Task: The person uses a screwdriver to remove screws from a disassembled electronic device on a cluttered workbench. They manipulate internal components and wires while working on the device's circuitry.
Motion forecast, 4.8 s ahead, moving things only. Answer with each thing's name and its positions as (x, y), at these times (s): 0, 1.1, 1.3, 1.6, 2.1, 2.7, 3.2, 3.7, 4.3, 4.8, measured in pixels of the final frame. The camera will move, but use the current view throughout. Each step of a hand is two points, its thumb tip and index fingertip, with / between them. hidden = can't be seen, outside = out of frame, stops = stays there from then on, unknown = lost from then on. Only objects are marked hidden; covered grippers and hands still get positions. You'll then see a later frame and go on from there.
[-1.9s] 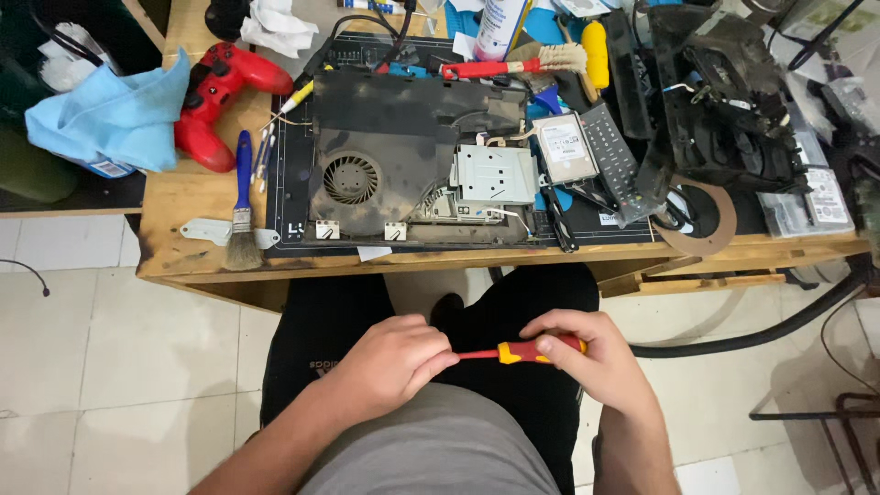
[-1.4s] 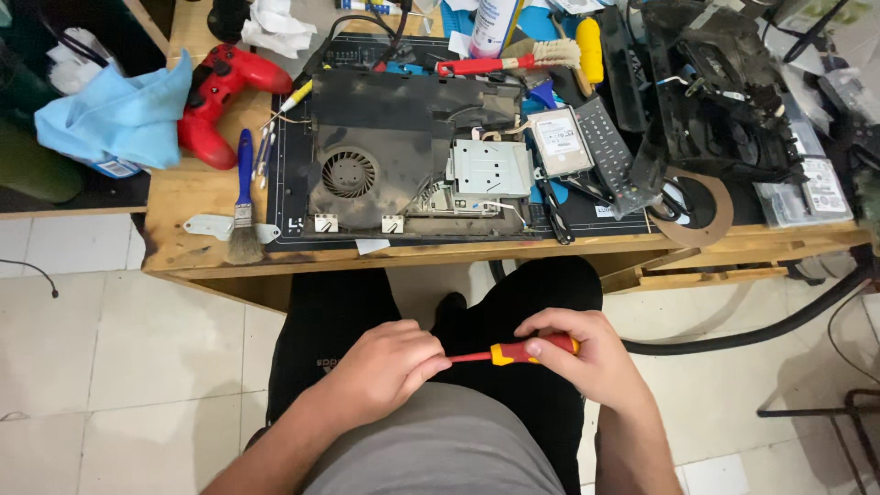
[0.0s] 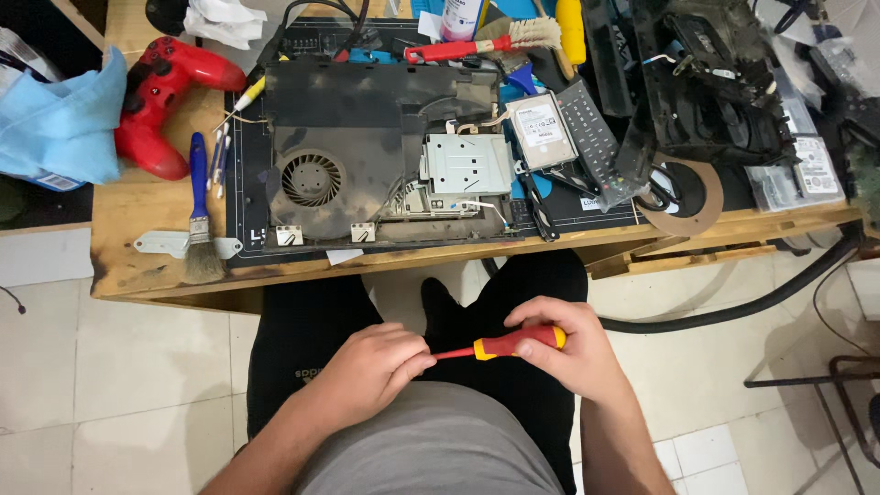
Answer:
red and yellow screwdriver: (498, 346) (542, 340) (542, 340) (525, 347) (518, 348) (524, 336) (515, 324) (481, 317) (472, 323) (478, 324)
left hand: (432, 360)/(419, 366) (371, 337)/(348, 362) (359, 311)/(346, 357) (377, 316)/(352, 358) (254, 301)/(402, 251) (432, 341)/(437, 304) (418, 332)/(429, 330) (388, 320)/(398, 315) (383, 319)/(386, 331) (393, 322)/(396, 336)
right hand: (515, 345)/(510, 327) (581, 318)/(566, 316) (579, 322)/(567, 320) (554, 333)/(545, 328) (547, 336)/(537, 329) (562, 332)/(551, 319) (568, 330)/(544, 296) (515, 331)/(507, 303) (501, 341)/(498, 306) (506, 342)/(503, 312)

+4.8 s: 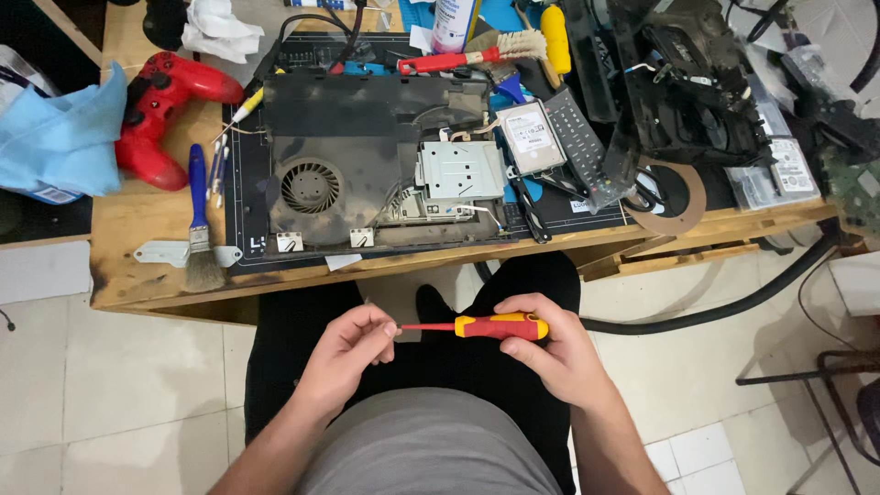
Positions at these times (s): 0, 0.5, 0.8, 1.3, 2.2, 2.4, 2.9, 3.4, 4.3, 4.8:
red and yellow screwdriver: (474, 326) (475, 327) (475, 328) (478, 330) (496, 338) (492, 335) (481, 329) (497, 328) (365, 290) (228, 187)
left hand: (391, 327)/(394, 341) (392, 327)/(394, 341) (392, 329)/(395, 346) (392, 333)/(395, 352) (411, 349)/(413, 367) (404, 346)/(407, 362) (394, 340)/(394, 356) (402, 340)/(400, 358) (349, 311)/(361, 293) (226, 188)/(209, 181)
right hand: (502, 342)/(499, 313) (501, 341)/(498, 313) (502, 340)/(498, 310) (507, 342)/(500, 315) (525, 349)/(518, 320) (519, 348)/(513, 319) (506, 341)/(498, 312) (529, 330)/(527, 305) (373, 371)/(374, 311) (436, 208)/(421, 172)

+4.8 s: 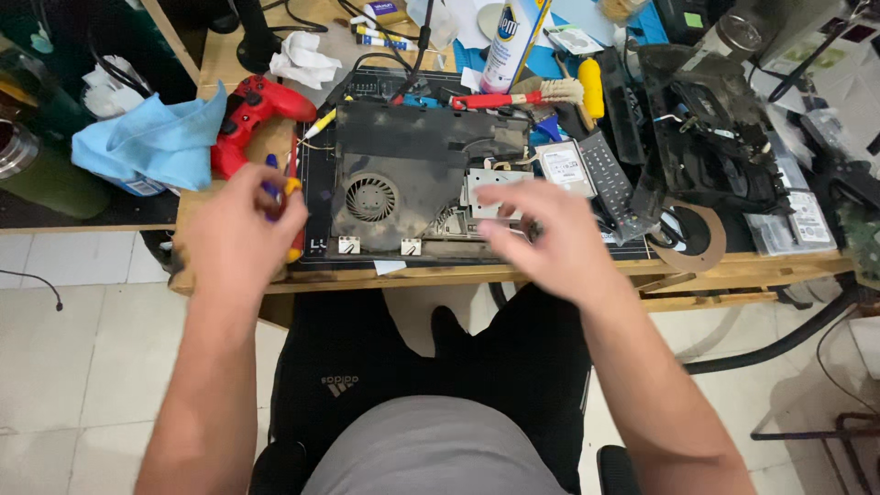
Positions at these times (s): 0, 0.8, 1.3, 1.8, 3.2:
red and yellow screwdriver: (293, 195) (301, 168) (299, 188) stops
black power supply unit: (424, 132) (424, 132) (445, 129) (450, 130) (448, 109)
left hand: (297, 195)/(282, 188) (322, 151)/(320, 139) (399, 209)/(394, 187) (412, 216)/(395, 180) (413, 212)/(396, 185)
right hand: (484, 226)/(475, 195) (482, 115)/(487, 99) (332, 155)/(335, 124) (325, 129)/(335, 136) (352, 119)/(362, 137)

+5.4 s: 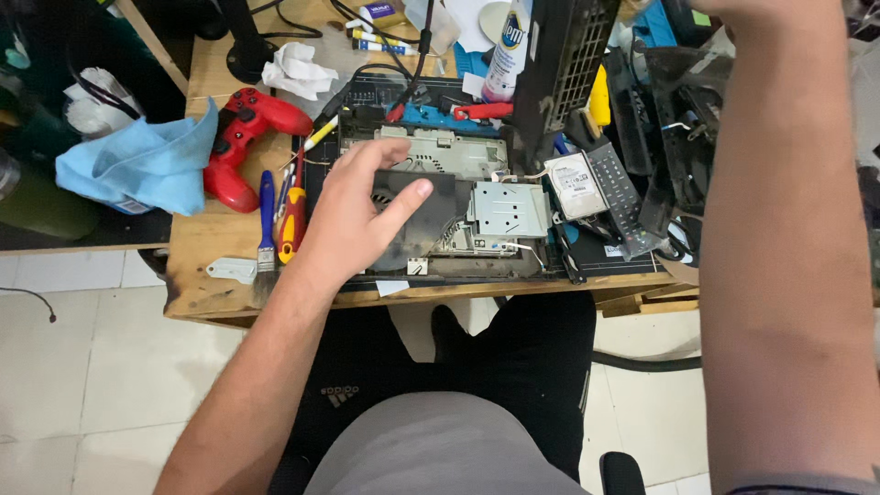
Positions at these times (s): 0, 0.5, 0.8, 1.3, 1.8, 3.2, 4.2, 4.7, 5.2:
black power supply unit: hidden hidden (509, 89) (666, 178) (646, 345) (798, 139) (776, 146) stops
thin fan cable with white connector: (458, 224) (458, 224) (458, 224) (458, 224) (458, 224) (458, 224) (458, 224) (458, 224) (440, 243)
left hand: (430, 187)/(408, 144) (498, 173)/(407, 38) (490, 210)/(421, 108) (556, 265)/(552, 164) (570, 343)/(610, 284) (477, 401)/(485, 360) (545, 447)/(537, 384) (560, 456)/(571, 398) (414, 250)/(422, 237)

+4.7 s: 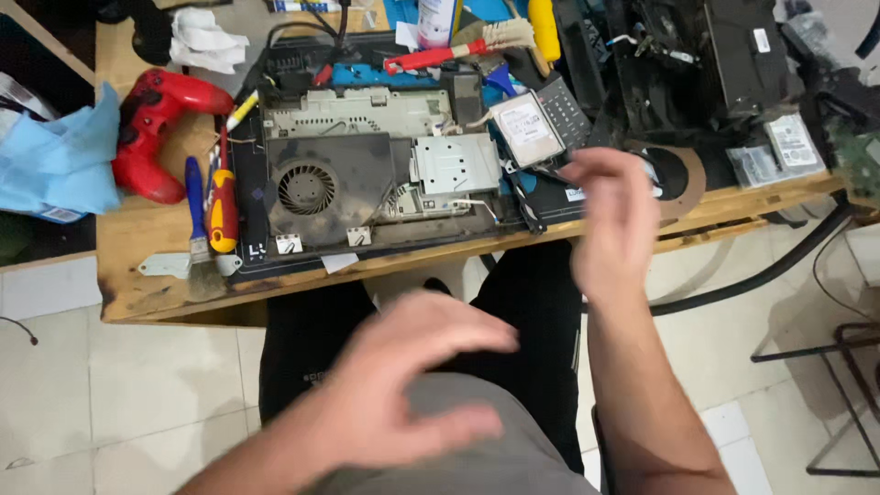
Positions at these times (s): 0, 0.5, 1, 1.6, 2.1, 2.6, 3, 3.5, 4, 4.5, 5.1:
thin fan cable with white connector: (400, 190) (385, 204) (385, 201) stops
left hand: (493, 404)/(506, 341) (349, 212)/(359, 198) (352, 224)/(361, 208) (351, 229)/(363, 202) (347, 229)/(361, 205) (347, 229)/(359, 206) (348, 232)/(362, 204) stops
right hand: (587, 195)/(564, 169) (393, 204)/(404, 206) (397, 201)/(406, 203) (394, 203)/(404, 199) (390, 199)/(403, 195) (393, 200)/(403, 196) (396, 199)/(406, 194) (395, 196)/(401, 192) (397, 195)/(406, 195) (404, 193)/(411, 192) (399, 199)/(407, 201)

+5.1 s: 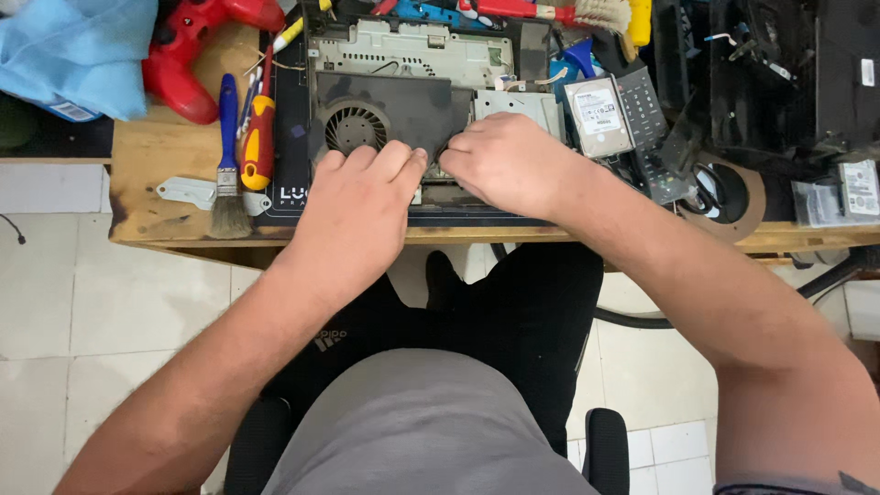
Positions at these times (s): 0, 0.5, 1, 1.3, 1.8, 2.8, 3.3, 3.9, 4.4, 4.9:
thin fan cable with white connector: (440, 164) (441, 163) (461, 147) (452, 154) (431, 224) (469, 211) stops
left hand: (401, 198)/(417, 160) (402, 201)/(419, 161) (399, 199)/(422, 155) (405, 198)/(423, 156) (387, 198)/(400, 175) (390, 265)/(326, 276) (373, 246)/(308, 274) (354, 215)/(308, 267) (372, 211)/(314, 260) (383, 204)/(328, 259)
right hand: (452, 167)/(458, 171) (453, 167)/(462, 169) (475, 153)/(473, 155) (455, 152)/(453, 154) (440, 223)/(432, 218) (595, 259)/(586, 295) (568, 233)/(588, 224) (564, 228)/(579, 210) (568, 226)/(587, 209) (591, 227)/(605, 212)

